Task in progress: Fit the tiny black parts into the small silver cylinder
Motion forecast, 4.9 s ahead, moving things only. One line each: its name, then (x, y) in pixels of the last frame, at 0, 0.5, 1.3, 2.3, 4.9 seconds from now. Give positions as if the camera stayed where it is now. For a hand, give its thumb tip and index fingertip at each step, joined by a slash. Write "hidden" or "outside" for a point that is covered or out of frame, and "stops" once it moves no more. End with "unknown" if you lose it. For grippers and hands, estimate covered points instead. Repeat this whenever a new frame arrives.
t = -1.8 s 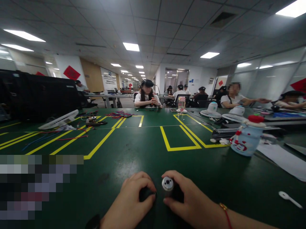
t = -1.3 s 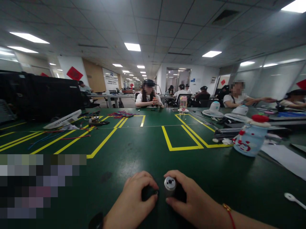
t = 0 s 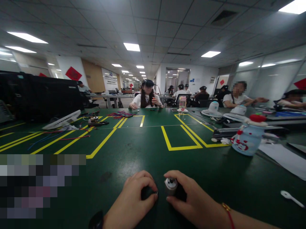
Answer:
small silver cylinder: (171, 186) (231, 168) (238, 167) stops
left hand: (155, 196)/(158, 194) (155, 196)/(157, 194) (156, 194)/(159, 193) (149, 191)/(156, 185) (148, 192)/(156, 190)
right hand: (173, 201)/(166, 178) (225, 170)/(227, 158) (178, 204)/(169, 192) (229, 142)/(228, 142) (236, 165)/(240, 160)

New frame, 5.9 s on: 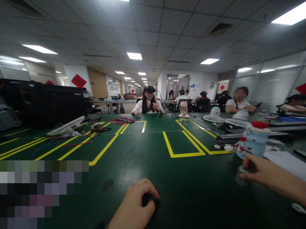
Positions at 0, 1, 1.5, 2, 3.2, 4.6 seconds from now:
small silver cylinder: (243, 176) (243, 176) (193, 180) (169, 194) (169, 194) (245, 177)
left hand: (150, 202)/(159, 201) (150, 202)/(159, 201) (151, 201)/(158, 198) (156, 194)/(161, 190) (158, 202)/(162, 192) (141, 180)/(145, 186)
right hand: (241, 172)/(246, 168) (243, 171)/(245, 170) (196, 183)/(192, 173) (175, 200)/(169, 190) (170, 212)/(164, 188) (168, 197)/(166, 199)

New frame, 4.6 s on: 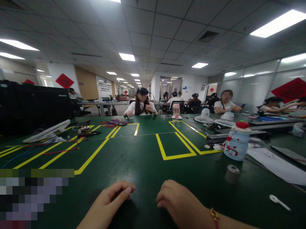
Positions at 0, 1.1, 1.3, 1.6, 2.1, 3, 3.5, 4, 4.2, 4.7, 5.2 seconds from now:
small silver cylinder: (232, 174) (232, 174) (232, 174) (231, 175) (218, 171) (158, 200) (158, 202) (161, 203) (189, 181) (236, 174) (236, 174)
tiny black part: hidden hidden hidden hidden hidden hidden hidden hidden (148, 213) (148, 213) (165, 195)
left hand: (132, 187)/(136, 192) (133, 188)/(136, 192) (133, 188)/(136, 193) (133, 188)/(136, 192) (134, 187)/(137, 192) (158, 191)/(160, 199) (159, 191)/(162, 198) (148, 215)/(153, 206) (138, 197)/(143, 191) (130, 187)/(133, 188) (129, 189)/(133, 191)
right hand: (160, 201)/(158, 203) (231, 164)/(233, 166) (231, 164)/(232, 165) (233, 165)/(231, 166) (221, 173)/(216, 161) (159, 220)/(156, 196) (161, 215)/(158, 199) (161, 222)/(156, 192) (188, 187)/(186, 170) (221, 174)/(228, 156) (144, 227)/(142, 226)

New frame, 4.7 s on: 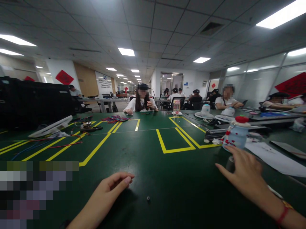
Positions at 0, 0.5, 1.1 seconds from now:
tiny black part: (148, 199) (164, 183) (182, 166)
right hand: (218, 165)/(226, 149) (145, 211)/(143, 210) (187, 169)/(181, 166)

